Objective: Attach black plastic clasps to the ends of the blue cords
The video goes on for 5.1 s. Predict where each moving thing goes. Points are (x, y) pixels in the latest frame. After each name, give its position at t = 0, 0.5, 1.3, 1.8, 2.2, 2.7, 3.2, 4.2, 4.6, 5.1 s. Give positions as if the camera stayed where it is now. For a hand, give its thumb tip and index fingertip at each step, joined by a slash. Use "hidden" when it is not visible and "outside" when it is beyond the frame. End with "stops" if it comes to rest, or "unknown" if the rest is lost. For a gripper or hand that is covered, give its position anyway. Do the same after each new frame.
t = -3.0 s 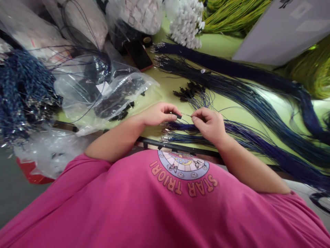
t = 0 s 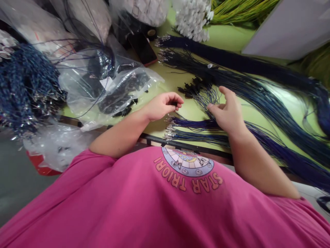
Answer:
black plastic clasp: (175, 103) (177, 103) (174, 102) (182, 109) (183, 107) (184, 110) (186, 117) (181, 110) stops
thin blue cord: hidden hidden hidden hidden (192, 113) (191, 118) (189, 120) (189, 117) (193, 112) (191, 115)
left hand: (177, 110)/(181, 104) (180, 109)/(182, 101) (182, 109)/(180, 105) (181, 111)/(182, 106) (182, 108)/(181, 105) (184, 112)/(183, 108) (186, 118)/(185, 114) (180, 111)/(180, 109) (181, 112)/(180, 109) (183, 112)/(181, 109)
right hand: (209, 104)/(215, 88) (183, 133)/(184, 136) (186, 131)/(184, 135) (184, 138)/(178, 134) (196, 115)/(193, 116) (194, 117)/(192, 123) (190, 118)/(189, 125) (194, 118)/(192, 121) (198, 111)/(198, 112) (195, 116)/(191, 117)

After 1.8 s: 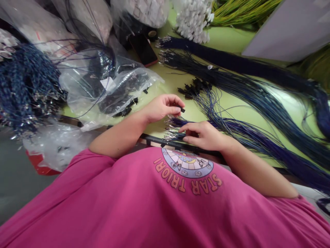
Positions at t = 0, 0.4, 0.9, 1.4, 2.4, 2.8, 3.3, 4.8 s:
black plastic clasp: (182, 110) (183, 108) (184, 111) (186, 118) (181, 111) (182, 112) (183, 112) hidden
thin blue cord: hidden (192, 114) (191, 119) (189, 120) (189, 118) (193, 113) (191, 116) (222, 104)
left hand: (181, 112)/(182, 107) (182, 109)/(182, 106) (184, 113)/(183, 109) (186, 119)/(185, 115) (180, 112)/(180, 109) (181, 113)/(181, 110) (183, 113)/(181, 110) (151, 107)/(152, 99)
right hand: (184, 139)/(178, 135) (196, 116)/(193, 117) (194, 118)/(192, 124) (190, 119)/(189, 126) (194, 119)/(192, 122) (198, 112)/(198, 113) (195, 117)/(191, 118) (223, 99)/(223, 106)

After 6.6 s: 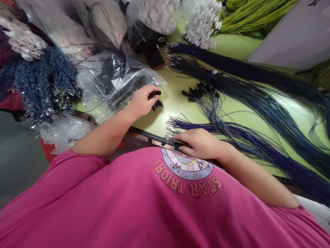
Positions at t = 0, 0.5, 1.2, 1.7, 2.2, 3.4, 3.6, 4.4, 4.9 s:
handful of black plastic clasps: (155, 95) (158, 97) (163, 97) (174, 107) (177, 107) (178, 112) (176, 108) stops
thin blue cord: hidden (186, 119) (190, 120) (191, 120) (195, 119) (191, 120) (193, 117) (198, 110) (194, 118)
left hand: (158, 97)/(160, 93) (161, 100)/(163, 98) (169, 86)/(174, 87) (187, 107)/(186, 102) (186, 112)/(186, 109) (186, 120)/(185, 116) (186, 116)/(184, 112) (184, 112)/(184, 110) (186, 113)/(184, 109)
right hand: (182, 147)/(176, 142) (190, 123)/(188, 126) (195, 117)/(193, 122) (194, 117)/(193, 123) (198, 117)/(196, 122) (193, 120)/(192, 125) (195, 116)/(194, 121) (198, 115)/(199, 111) (197, 118)/(196, 121)

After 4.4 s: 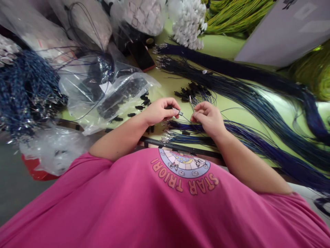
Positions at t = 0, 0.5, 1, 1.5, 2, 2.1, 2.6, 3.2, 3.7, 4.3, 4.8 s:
handful of black plastic clasps: (169, 108) (171, 108) (172, 110) (170, 109) (172, 110) (173, 112) (169, 107) (176, 117) (161, 104) (168, 108) (168, 109)
thin blue cord: (192, 110) (189, 118) (188, 120) (190, 118) (189, 120) (188, 121) (199, 111) (203, 108) hidden hidden hidden
black plastic clasp: hidden hidden hidden hidden hidden hidden hidden (185, 119) (174, 100) (180, 111) (181, 113)
left hand: (179, 113)/(178, 111) (181, 114)/(179, 110) (182, 117)/(180, 114) (180, 114)/(179, 111) (181, 116)/(181, 113) (183, 118)/(181, 115) (181, 110)/(182, 103) (183, 121)/(183, 120) (177, 102)/(173, 99) (179, 114)/(180, 110) (180, 116)/(182, 112)
right hand: (193, 115)/(193, 111) (192, 118)/(191, 121) (190, 118)/(188, 123) (192, 118)/(191, 123) (191, 118)/(189, 123) (189, 119)/(187, 124) (199, 112)/(200, 120) (205, 104)/(213, 90) (183, 137)/(184, 139) (187, 124)/(184, 127) (193, 119)/(189, 123)

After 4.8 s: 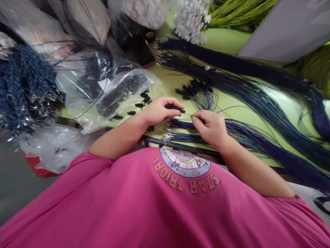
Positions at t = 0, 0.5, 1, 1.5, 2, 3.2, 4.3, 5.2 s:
left hand: (182, 115)/(183, 110) (181, 115)/(182, 110) (178, 113)/(180, 111) (179, 113)/(181, 110) (179, 113)/(182, 109) (181, 119)/(183, 114) (180, 109)/(181, 102) (176, 94)/(174, 95)
right hand: (194, 118)/(190, 121) (198, 109)/(193, 108) (195, 114)/(190, 116) (194, 116)/(190, 111) (195, 117)/(192, 119) (189, 119)/(188, 124) (196, 117)/(197, 122) (174, 131)/(173, 132)

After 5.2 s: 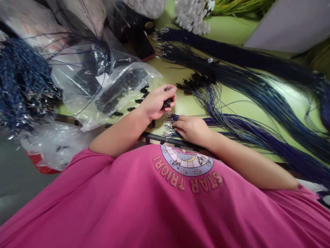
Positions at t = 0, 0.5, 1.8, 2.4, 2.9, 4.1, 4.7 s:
thin blue cord: hidden (187, 117) (189, 112) (189, 115) (191, 107) (189, 115) (200, 102)
left hand: (178, 89)/(176, 90) (181, 100)/(184, 97) (185, 112)/(183, 109) (181, 114)/(181, 112) (180, 113)/(181, 110) (184, 114)/(183, 110) (184, 111)/(181, 108)
right hand: (176, 127)/(175, 129) (188, 115)/(188, 116) (191, 114)/(188, 116) (192, 115)/(189, 116) (195, 110)/(193, 108) (191, 115)/(188, 119) (201, 105)/(204, 112)

